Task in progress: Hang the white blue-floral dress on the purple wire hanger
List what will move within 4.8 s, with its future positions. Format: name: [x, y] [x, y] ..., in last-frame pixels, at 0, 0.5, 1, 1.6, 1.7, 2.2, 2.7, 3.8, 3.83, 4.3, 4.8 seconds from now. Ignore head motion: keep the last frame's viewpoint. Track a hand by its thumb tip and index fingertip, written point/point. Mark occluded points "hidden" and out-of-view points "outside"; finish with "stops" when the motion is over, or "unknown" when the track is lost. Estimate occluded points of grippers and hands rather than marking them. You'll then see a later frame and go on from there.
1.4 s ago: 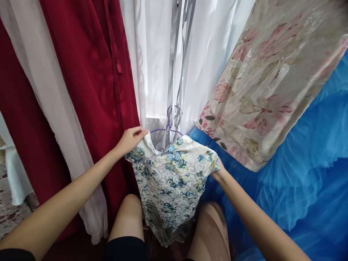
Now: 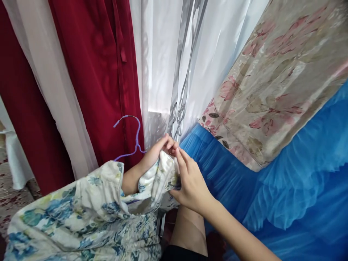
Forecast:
white blue-floral dress: [103, 221] [170, 167] [167, 177] [166, 176] [168, 175] [168, 177] [174, 169] [175, 167] [176, 163] [171, 165] [176, 178]
purple wire hanger: [136, 151] [200, 119] [183, 128] [186, 128] stops
left hand: [169, 131]/[166, 147] [136, 152]/[151, 154] [151, 189]/[150, 181] [154, 201]/[152, 187] [156, 202]/[155, 190] [152, 201]/[141, 192] [176, 207]/[177, 209] [174, 182]/[172, 177] [172, 173]/[171, 167] [160, 121]/[160, 123] [138, 157]/[138, 159]
right hand: [172, 184]/[177, 148] [214, 151]/[220, 129] [207, 166]/[215, 146] [175, 191]/[174, 203] [176, 193]/[175, 205] [181, 200]/[185, 218] [179, 203]/[174, 217] [193, 141]/[185, 149] [193, 140]/[185, 149] [179, 155]/[177, 165] [193, 180]/[192, 189]

